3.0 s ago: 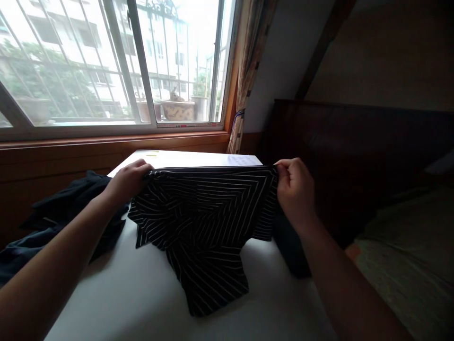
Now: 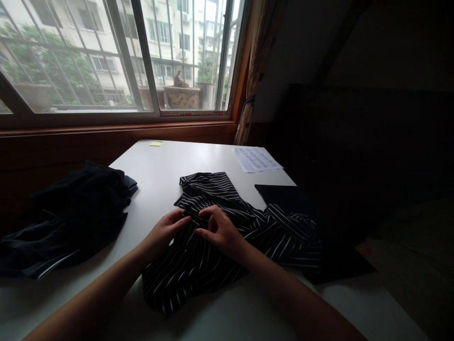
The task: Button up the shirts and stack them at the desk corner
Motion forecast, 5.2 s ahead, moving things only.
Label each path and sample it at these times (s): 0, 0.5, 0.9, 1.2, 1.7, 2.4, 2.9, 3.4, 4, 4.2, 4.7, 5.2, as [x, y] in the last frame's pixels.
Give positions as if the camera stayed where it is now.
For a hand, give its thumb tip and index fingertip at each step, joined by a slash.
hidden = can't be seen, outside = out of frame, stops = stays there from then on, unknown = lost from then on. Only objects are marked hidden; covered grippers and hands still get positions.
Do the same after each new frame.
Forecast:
left hand: [191, 218]/[192, 218] [187, 219]/[186, 213] [188, 225]/[188, 226] [196, 231]/[194, 235] [193, 230]/[192, 235] [193, 231]/[189, 238] [195, 231]/[193, 238] stops
right hand: [197, 233]/[200, 217] [200, 231]/[202, 224] [201, 229]/[200, 223] [201, 232]/[197, 228] [202, 236]/[197, 235] [203, 241]/[200, 243] [200, 236]/[199, 229] [202, 232]/[201, 231] stops

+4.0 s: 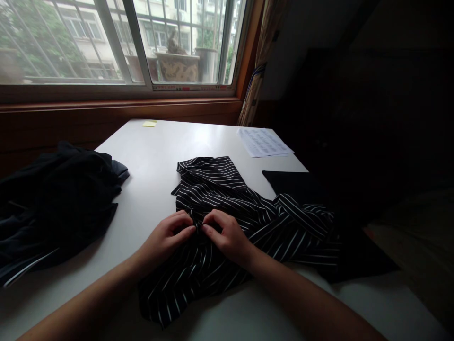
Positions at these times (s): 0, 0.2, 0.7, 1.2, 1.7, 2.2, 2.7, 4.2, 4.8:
right hand: [205, 227]/[205, 228] [205, 227]/[205, 228] [205, 225]/[206, 227] [205, 225]/[206, 227] [205, 226]/[207, 228] [201, 235]/[201, 235] [200, 236]/[201, 235] [204, 228]/[206, 232] [205, 228]/[207, 232]

